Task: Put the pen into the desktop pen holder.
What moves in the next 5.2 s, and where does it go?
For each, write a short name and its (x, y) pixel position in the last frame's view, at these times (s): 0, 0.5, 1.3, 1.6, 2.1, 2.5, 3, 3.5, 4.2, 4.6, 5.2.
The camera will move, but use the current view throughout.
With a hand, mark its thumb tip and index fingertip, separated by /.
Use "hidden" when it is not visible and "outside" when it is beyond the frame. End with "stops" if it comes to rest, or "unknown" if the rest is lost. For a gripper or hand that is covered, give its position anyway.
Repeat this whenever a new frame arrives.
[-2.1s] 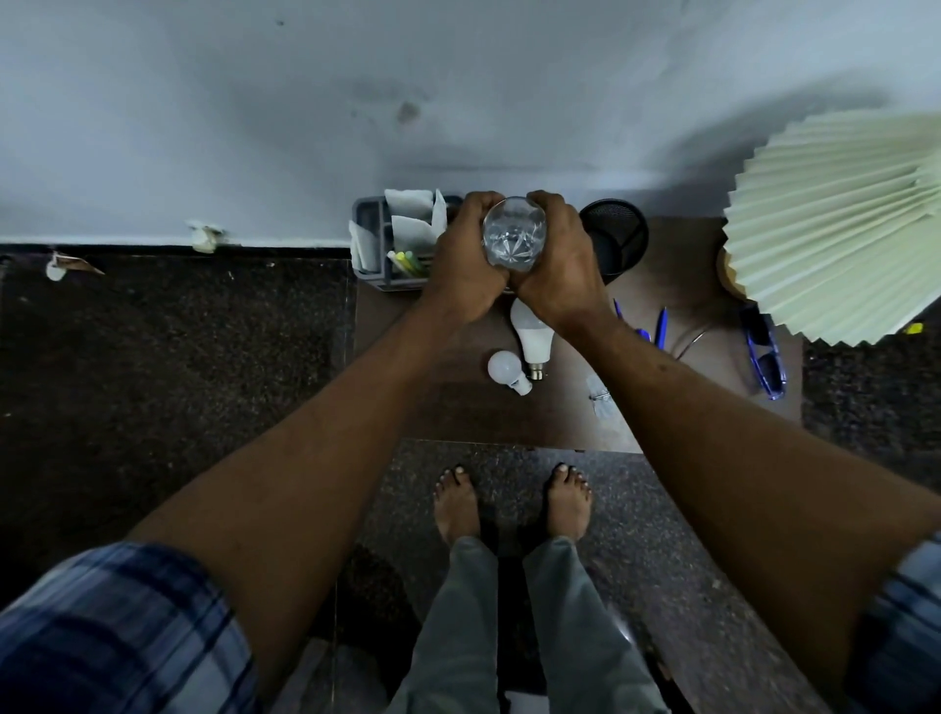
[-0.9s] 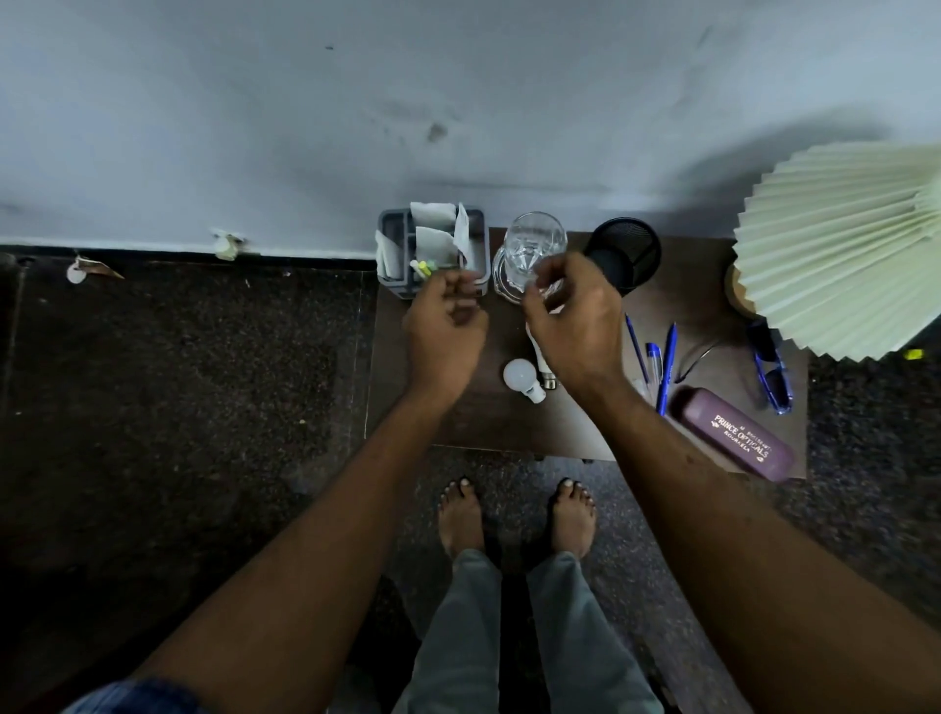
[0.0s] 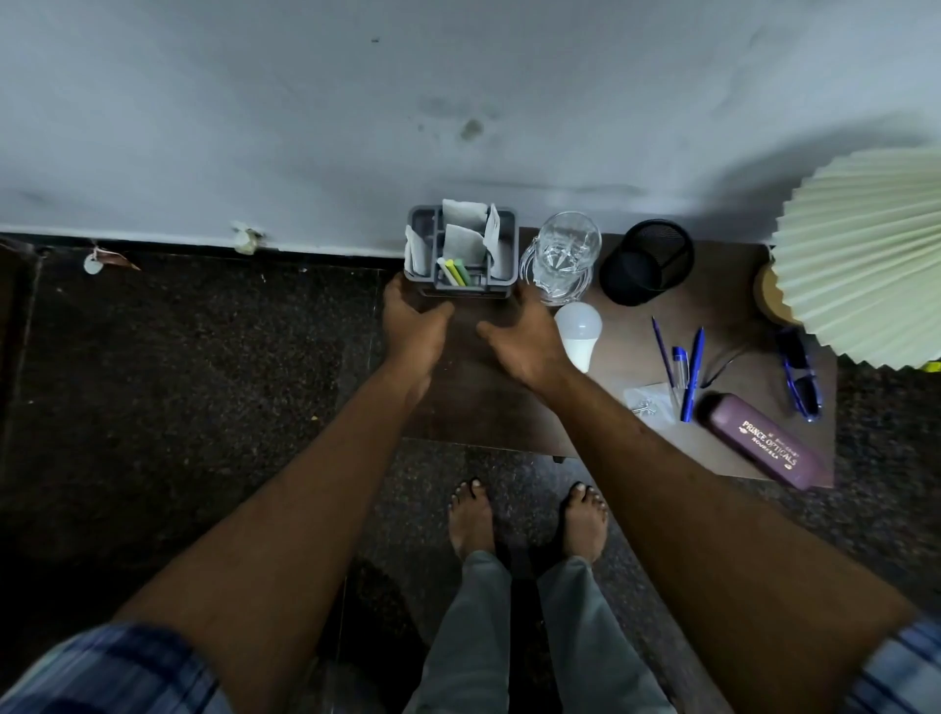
solid blue pen: (692, 374) (692, 374) (692, 374) (692, 374) (704, 370) (714, 367) (716, 356) (674, 378) (682, 397) (703, 379) (739, 298)
clear pen with blue cap: (681, 377) (681, 377) (681, 377) (681, 377) (687, 356) (681, 352) (659, 338) (625, 334) (638, 350) (661, 353) (687, 265)
left hand: (449, 310)/(411, 278) (535, 343)/(528, 324) (641, 385)/(645, 371) (653, 380)/(654, 366) (695, 356)/(688, 370) (699, 343)/(662, 345) (672, 346)/(659, 339) (631, 328)/(622, 321) (645, 345)/(637, 339) (666, 356)/(673, 354) (693, 261)/(686, 241)
right hand: (477, 326)/(502, 286) (557, 340)/(561, 326) (659, 386)/(660, 376) (694, 386)/(696, 377) (716, 370)/(710, 370) (719, 368)/(719, 366) (699, 369)/(703, 370) (676, 389)/(658, 375) (675, 367)/(646, 368) (677, 315)/(656, 378) (692, 281)/(690, 258)

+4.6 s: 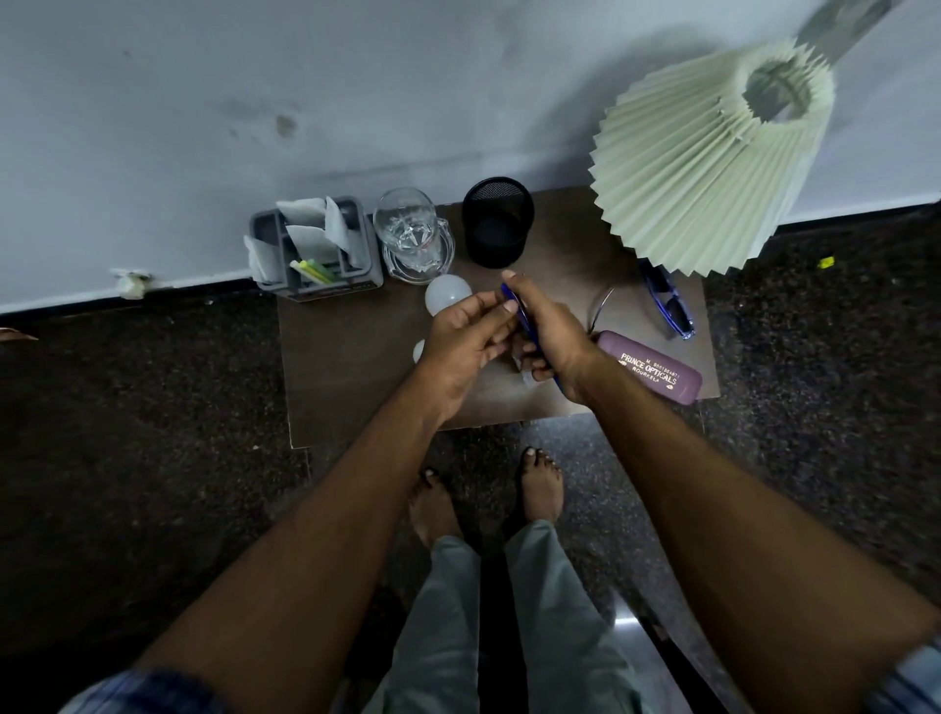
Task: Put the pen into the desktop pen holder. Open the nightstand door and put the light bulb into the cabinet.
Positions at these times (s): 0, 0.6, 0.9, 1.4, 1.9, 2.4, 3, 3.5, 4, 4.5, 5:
solid blue pen: (525, 322) (517, 246) (499, 180) (495, 186) (496, 200) stops
clear pen with blue cap: (515, 306) (509, 215) (500, 163) (495, 180) (499, 191) stops
thin dark blue pencil: (541, 292) (541, 292) (541, 292) (541, 292) hidden hidden (519, 249) (492, 180) (490, 193) (493, 214) (493, 214)
left hand: (514, 308)/(521, 304) (500, 210)/(493, 193) (484, 152)/(493, 123) (495, 205)/(504, 185) (510, 270)/(519, 253) (518, 305)/(527, 308) (500, 231)/(511, 212) (464, 192)/(472, 178) (477, 250)/(480, 235) (478, 374)/(491, 365) (466, 460)/(473, 455)
right hand: (506, 266)/(508, 331) (506, 230)/(500, 208) (495, 161)/(495, 150) (501, 202)/(504, 204) (541, 275)/(540, 278) (536, 280)/(536, 288) (523, 207)/(525, 199) (491, 138)/(493, 135) (491, 192)/(496, 184) (506, 317)/(507, 319) (543, 446)/(536, 450)

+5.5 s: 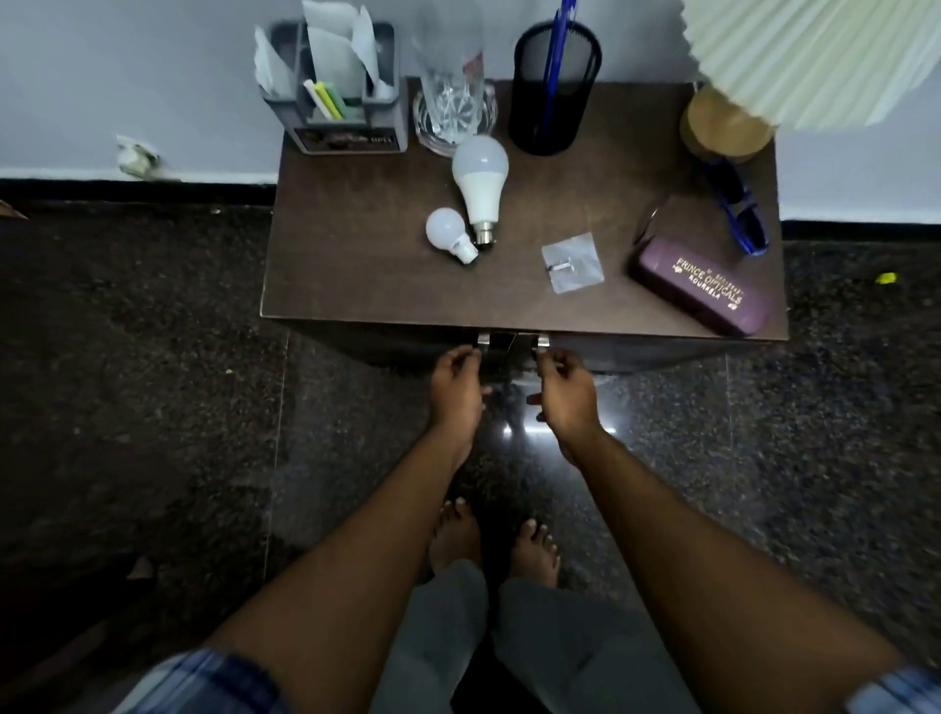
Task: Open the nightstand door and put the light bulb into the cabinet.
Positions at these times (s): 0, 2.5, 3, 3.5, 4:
dark wooden cabinet door: (404, 346) (285, 473) (274, 473) stops
dark wooden cabinet door: (625, 353) (739, 435) (749, 413) stops
left hand: (473, 357)/(473, 351) (285, 549)/(254, 532) (331, 502)/(320, 488) (406, 326)/(397, 302) (437, 238)/(415, 206)
right hand: (541, 352)/(539, 361) (718, 547)/(742, 504) (624, 495)/(642, 476) (479, 333)/(500, 326) (461, 273)/(493, 277)

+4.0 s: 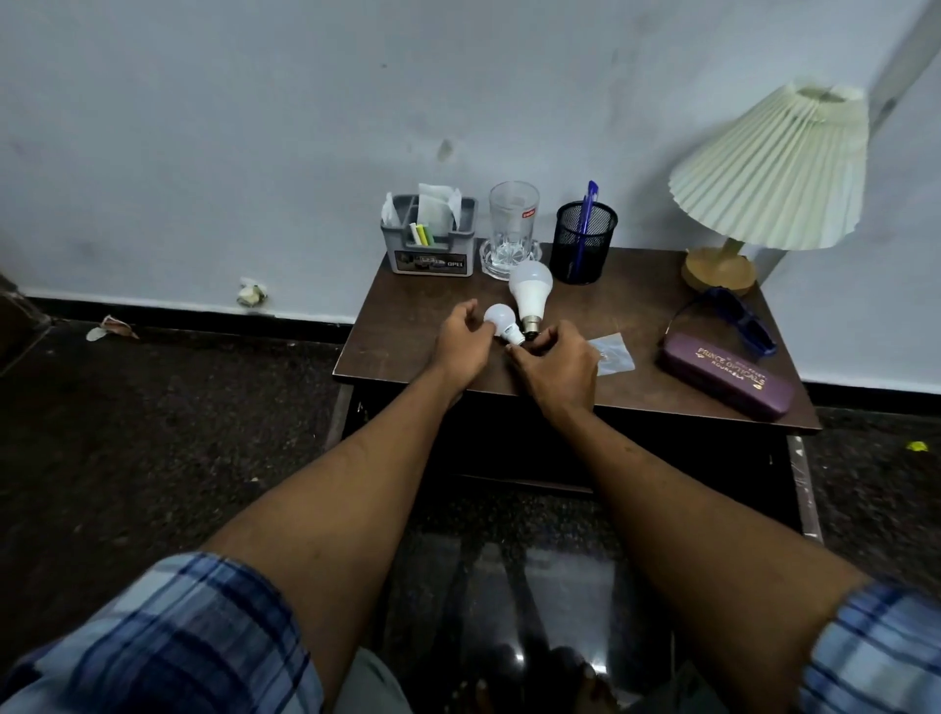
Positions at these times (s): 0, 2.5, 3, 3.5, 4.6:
large white light bulb: (531, 291) (531, 291) (531, 291) (531, 291) (484, 341)
right hand: (511, 345)/(537, 350) (437, 413)/(437, 420) (472, 450)/(467, 450) (528, 336)/(547, 326) (499, 394)/(507, 390)

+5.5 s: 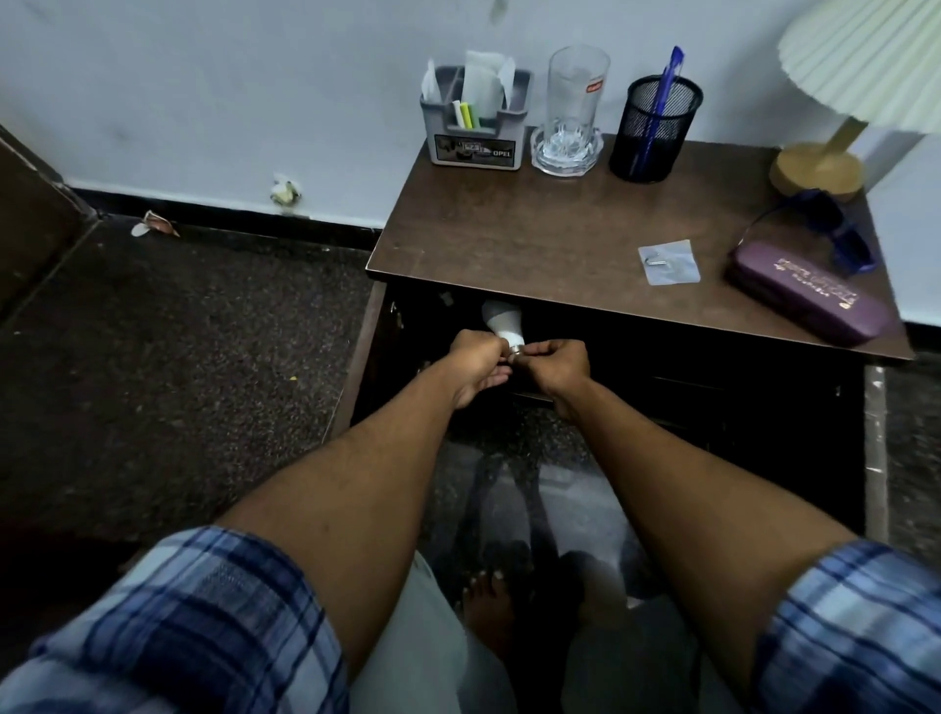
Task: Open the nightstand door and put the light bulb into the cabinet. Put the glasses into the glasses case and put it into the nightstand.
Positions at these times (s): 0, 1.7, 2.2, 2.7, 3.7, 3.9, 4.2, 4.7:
clear square adhesive hook: (669, 264) (669, 264) (669, 264) (669, 264) (666, 261) (656, 267) (633, 285) (575, 340)
left hand: (504, 354)/(515, 350) (495, 333)/(507, 335) (575, 345)/(590, 344) (636, 298)/(651, 291) (636, 257)/(653, 262) (641, 259)/(652, 268) (623, 258)/(611, 254) (574, 308)/(581, 329)

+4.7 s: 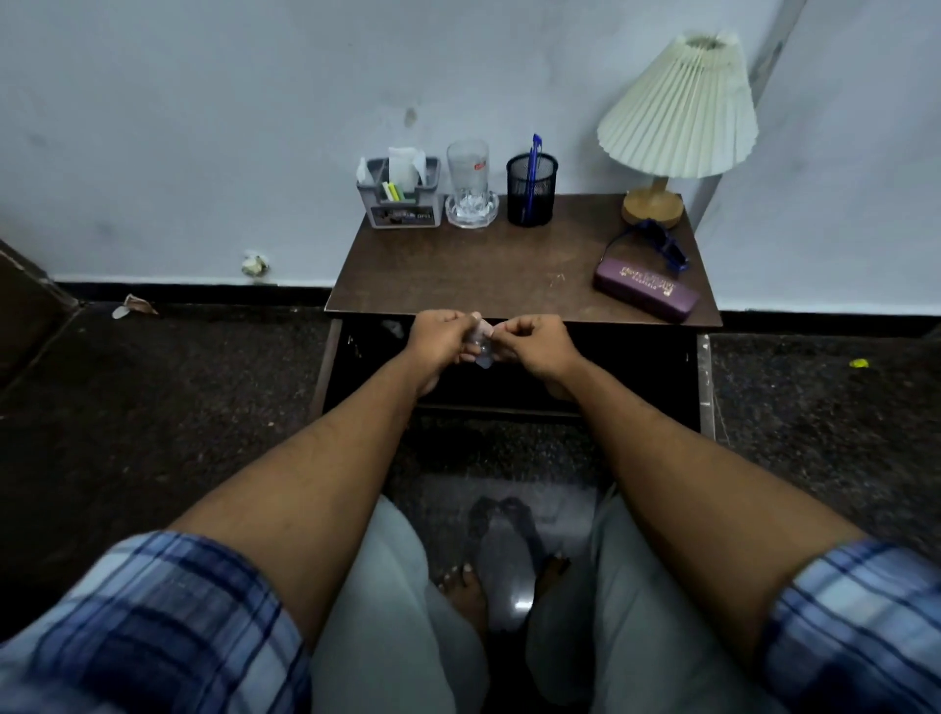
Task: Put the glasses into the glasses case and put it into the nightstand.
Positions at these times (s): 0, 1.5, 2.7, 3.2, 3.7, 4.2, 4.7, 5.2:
blue-framed sunglasses: (663, 246) (663, 246) (663, 246) (663, 246) (661, 239) (668, 233) (623, 223) (538, 259)
left hand: (477, 317)/(482, 331) (471, 351)/(474, 347) (551, 303)/(563, 298) (594, 283)/(606, 277) (565, 296)/(575, 291) (566, 301)/(576, 292) (543, 283)/(546, 275) (491, 265)/(483, 241)
right hand: (491, 335)/(490, 343) (528, 351)/(530, 352) (567, 298)/(567, 308) (668, 261)/(666, 264) (668, 267)/(673, 255) (703, 244)/(702, 240) (653, 229)/(653, 226) (564, 262)/(563, 257)

